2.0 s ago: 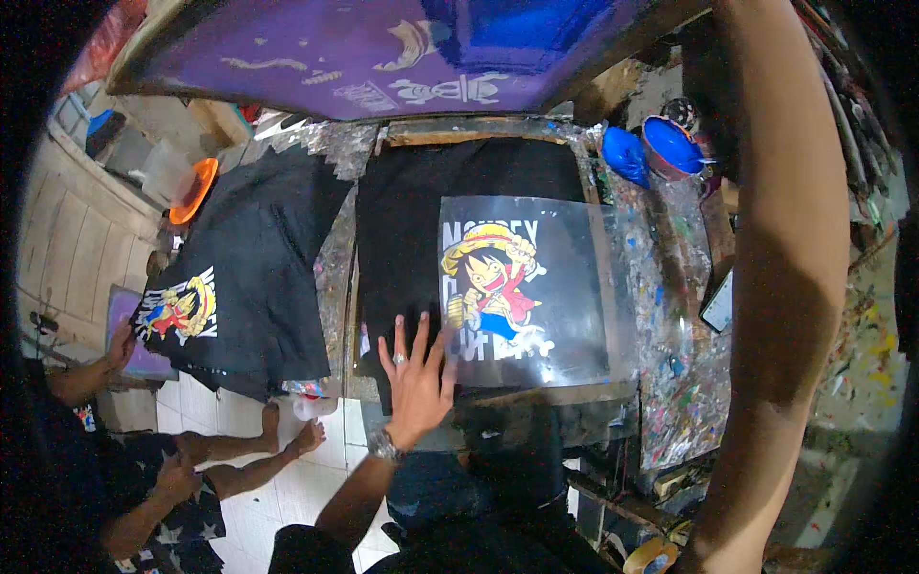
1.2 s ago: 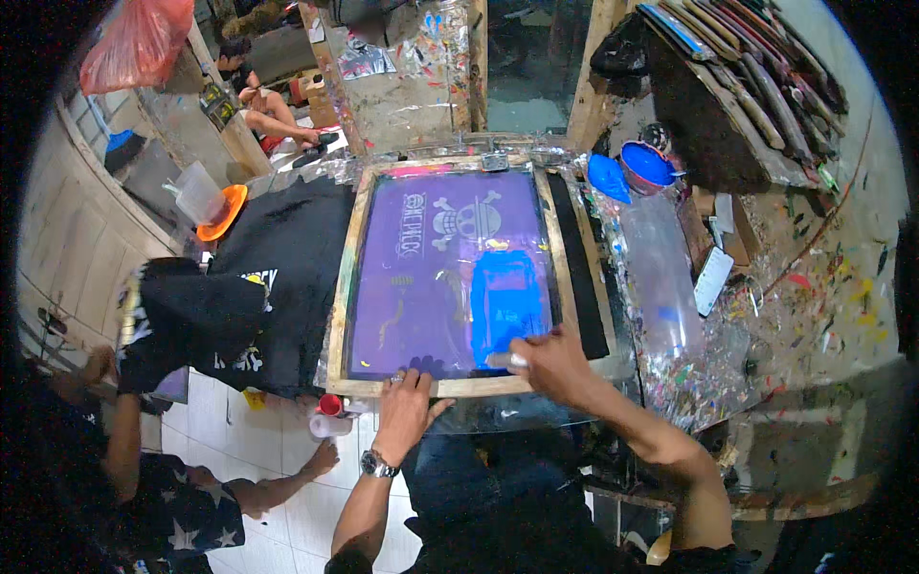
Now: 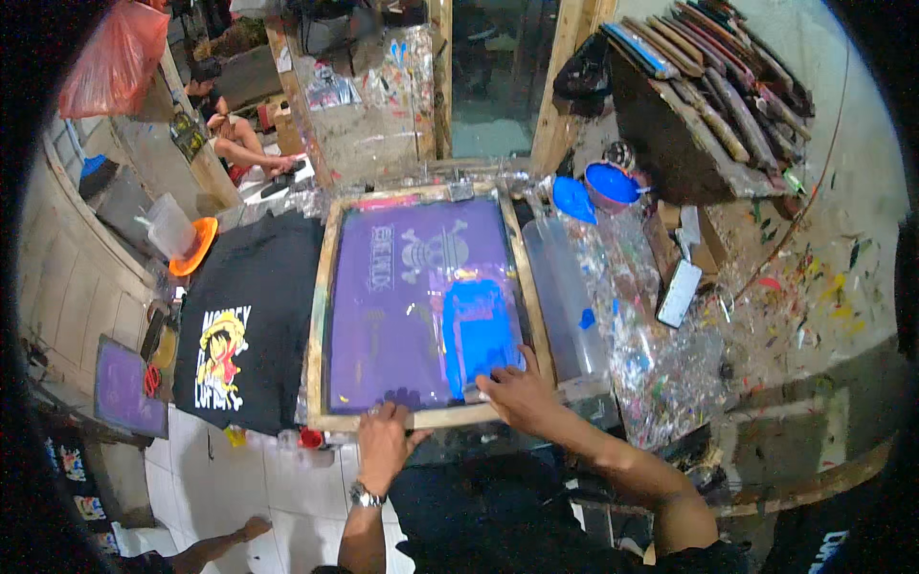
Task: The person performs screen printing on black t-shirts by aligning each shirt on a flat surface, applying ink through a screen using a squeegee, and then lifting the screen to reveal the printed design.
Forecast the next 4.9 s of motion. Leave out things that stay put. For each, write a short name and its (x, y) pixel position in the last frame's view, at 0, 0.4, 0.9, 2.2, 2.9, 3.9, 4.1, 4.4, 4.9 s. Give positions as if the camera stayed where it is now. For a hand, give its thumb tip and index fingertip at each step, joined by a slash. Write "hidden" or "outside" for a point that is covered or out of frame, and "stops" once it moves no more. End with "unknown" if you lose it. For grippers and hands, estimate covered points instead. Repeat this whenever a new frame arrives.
wooden screen frame with purple mesh: (424, 301) (412, 272) (392, 163) (384, 130) (393, 133) (392, 133) (391, 133) (392, 134) (383, 140)
small squeegee: (485, 389) (484, 313) hidden hidden hidden hidden hidden hidden hidden
clear plastic film with blue patch: (564, 301) (564, 301) (564, 301) (564, 301) (499, 320) hidden hidden hidden (511, 309)
black t-shirt with cartoon print: (534, 291) (534, 291) (446, 315) (247, 327) stops
black t-shirt with cartoon print: hidden hidden hidden (442, 310) (456, 304) hidden hidden hidden (525, 287)
left hand: (431, 433)/(405, 417) (401, 368)/(368, 343) (461, 406)/(461, 389) (371, 383)/(368, 360) (439, 374)/(437, 342) unknown
right hand: (492, 398)/(483, 382) (460, 332)/(499, 299) (424, 32)/(489, 63) outside (414, 7)/outside (421, 9)/(418, 1) (419, 8)/outside (414, 2)/outside (434, 15)/(458, 25)

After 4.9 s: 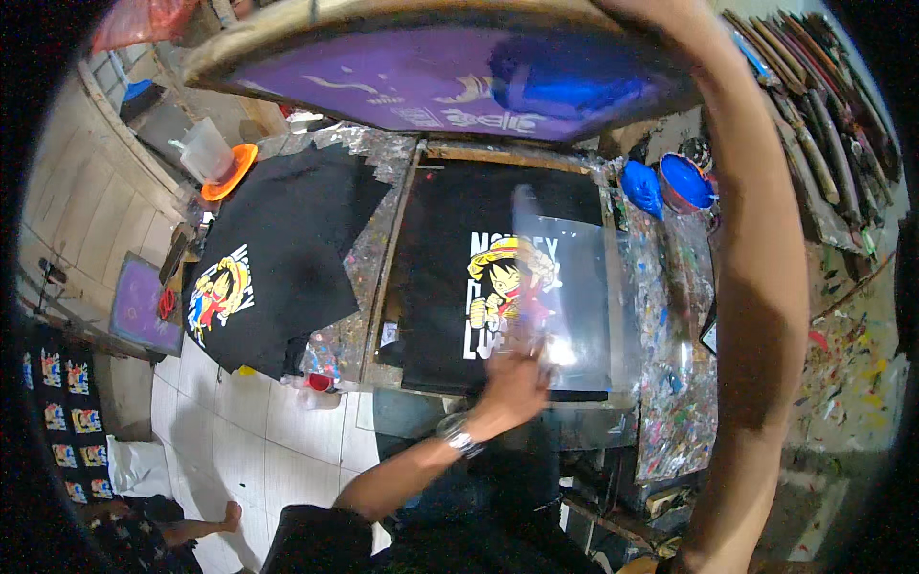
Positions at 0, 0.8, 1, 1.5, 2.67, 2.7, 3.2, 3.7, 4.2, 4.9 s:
wooden screen frame with purple mesh: (452, 79) (452, 270) (457, 268) (456, 267) (455, 70) (450, 70) (455, 71) (469, 71) stops
small squeegee: hidden (504, 349) (516, 259) (505, 375) hidden hidden hidden hidden hidden hidden
clear plastic film with blue patch: (563, 294) (607, 293) (607, 293) (607, 293) (607, 293) (607, 293) (607, 293) (607, 293) (545, 298) (548, 299)
black t-shirt with cartoon print: (500, 276) (500, 276) (500, 276) hidden (497, 280) (488, 285) (364, 269) (274, 259) stops
left hand: (544, 373)/(544, 348) (443, 407)/(428, 381) (444, 404)/(428, 385) (436, 396)/(420, 376) (434, 392)/(440, 378) (425, 393)/(430, 378) (257, 274)/(238, 234) (519, 394)/(540, 363) (472, 378)/(468, 339) (468, 361)/(463, 318)
right hand: outside (516, 350)/(513, 339) (520, 268)/(523, 254) (506, 382)/(514, 364) outside outside outside outside outside outside

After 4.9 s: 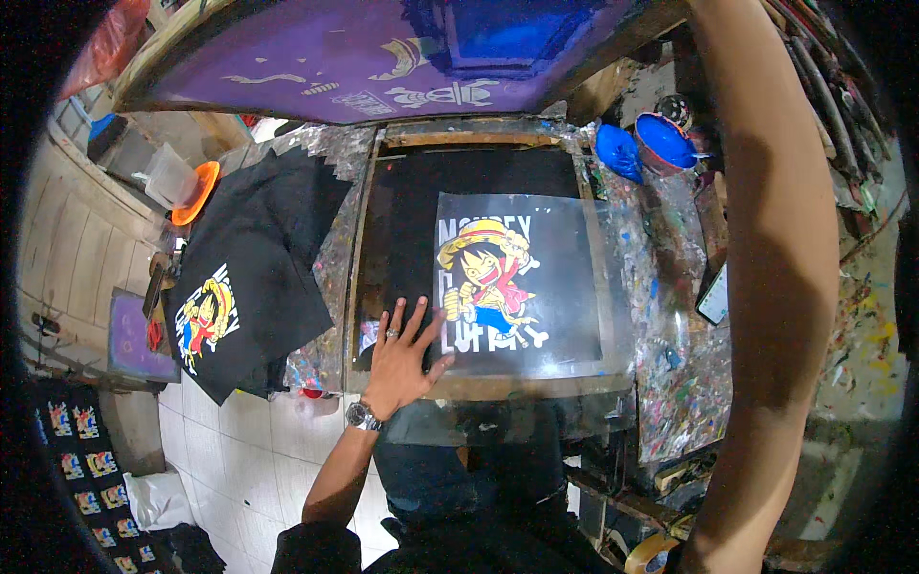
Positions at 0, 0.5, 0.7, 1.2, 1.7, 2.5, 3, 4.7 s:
wooden screen frame with purple mesh: (395, 50) (394, 50) (388, 51) (367, 72) (415, 262) (423, 264) (379, 230) (410, 8)
small squeegee: hidden hidden hidden hidden (488, 344) (489, 363) (481, 282) hidden
clear plastic film with blue patch: (523, 287) (523, 286) (520, 284) (553, 262) (613, 289) stops
black t-shirt with cartoon print: (485, 261) (482, 261) (480, 259) (460, 265) (460, 265) (460, 265) (460, 265) (256, 268)
left hand: (450, 358)/(439, 313) (455, 360)/(442, 315) (455, 359)/(441, 314) (560, 370)/(571, 339) (407, 403)/(387, 388) (424, 407)/(399, 388) (368, 339)/(338, 324) (181, 356)/(160, 347)
right hand: outside outside outside outside (491, 357)/(500, 342) (496, 366)/(496, 351) (452, 298)/(511, 262) outside

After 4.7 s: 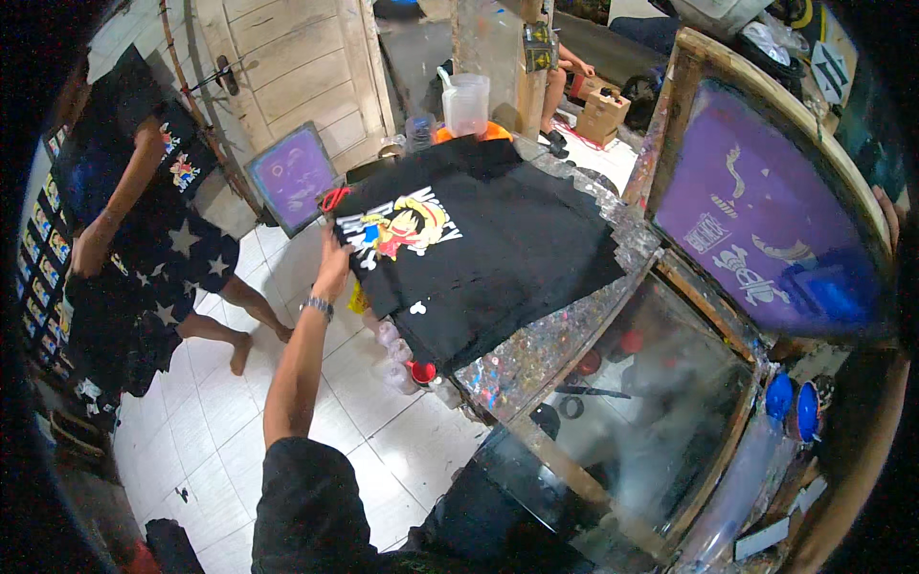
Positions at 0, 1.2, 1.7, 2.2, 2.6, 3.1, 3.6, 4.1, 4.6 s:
wooden screen frame with purple mesh: (768, 201) (773, 220) (765, 218) (767, 214) (768, 210) (769, 205) (767, 196) (772, 189) (765, 192)
black t-shirt with cartoon print: (474, 247) (485, 240) (495, 240) (474, 264) (470, 265) (471, 266) (486, 259) (476, 260) (468, 261)
left hand: (352, 245)/(335, 217) (523, 216)/(517, 217) (547, 269)/(556, 261) (422, 340)/(422, 328) (415, 310)/(417, 302) (418, 323)/(418, 308) (437, 336)/(444, 318) (429, 308)/(428, 294) (438, 325)/(451, 314)
right hand: (875, 189)/(880, 215) (879, 212)/(860, 166) (878, 207)/(857, 164) unknown

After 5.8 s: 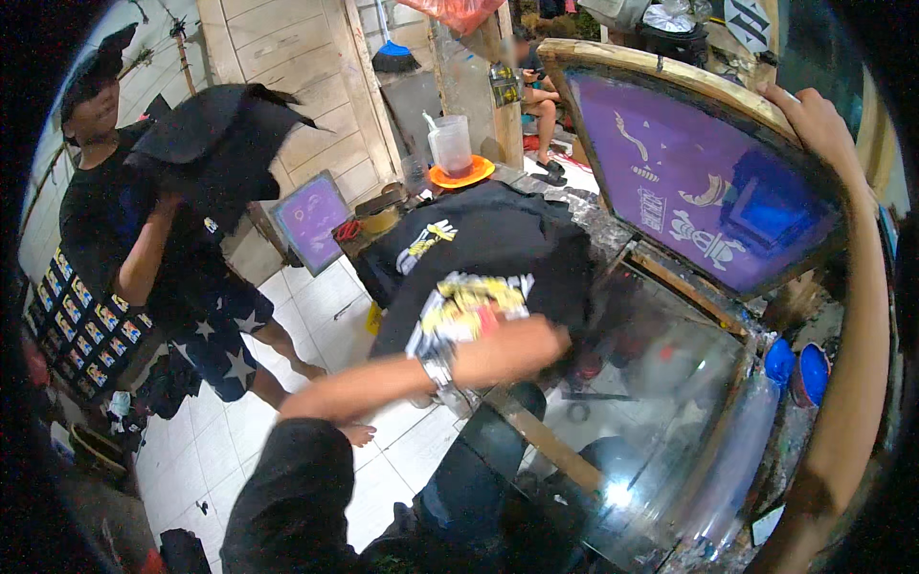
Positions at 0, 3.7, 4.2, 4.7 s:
wooden screen frame with purple mesh: (689, 172) hidden (621, 354) (613, 359)
clear plastic film with blue patch: (735, 462) (701, 427) (731, 446) (731, 446)
black t-shirt with cartoon print: (488, 294) (712, 420) stops
left hand: (535, 353)/(542, 344) (646, 480)/(665, 456) (508, 436)/(513, 413) (515, 451)/(512, 429)

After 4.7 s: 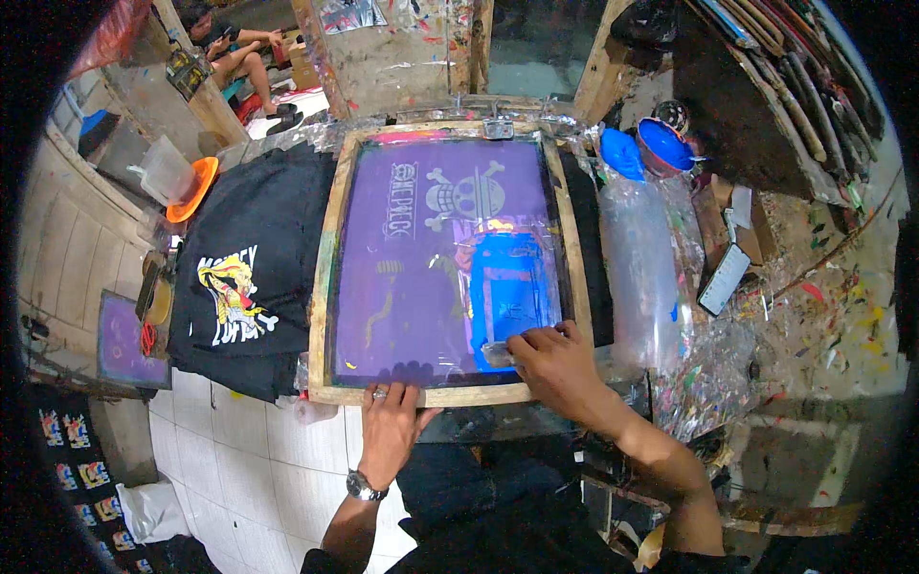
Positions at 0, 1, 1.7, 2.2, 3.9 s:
wooden screen frame with purple mesh: (448, 258) (447, 258) (470, 238) (455, 78) (469, 40)
small squeegee: (503, 352) (502, 241) (540, 332) hidden hidden
black t-shirt with cartoon print: (590, 251) hidden hidden (502, 258) hidden
black t-shirt with cartoon print: (251, 258) (251, 258) (251, 258) (251, 258) (493, 259)
left hand: (435, 410)/(414, 395) (440, 409)/(418, 389) (417, 381)/(383, 359) (503, 377)/(507, 349) (593, 392)/(598, 383)
right hand: (521, 371)/(518, 353) (515, 255)/(507, 234) (504, 349)/(555, 319) outside outside

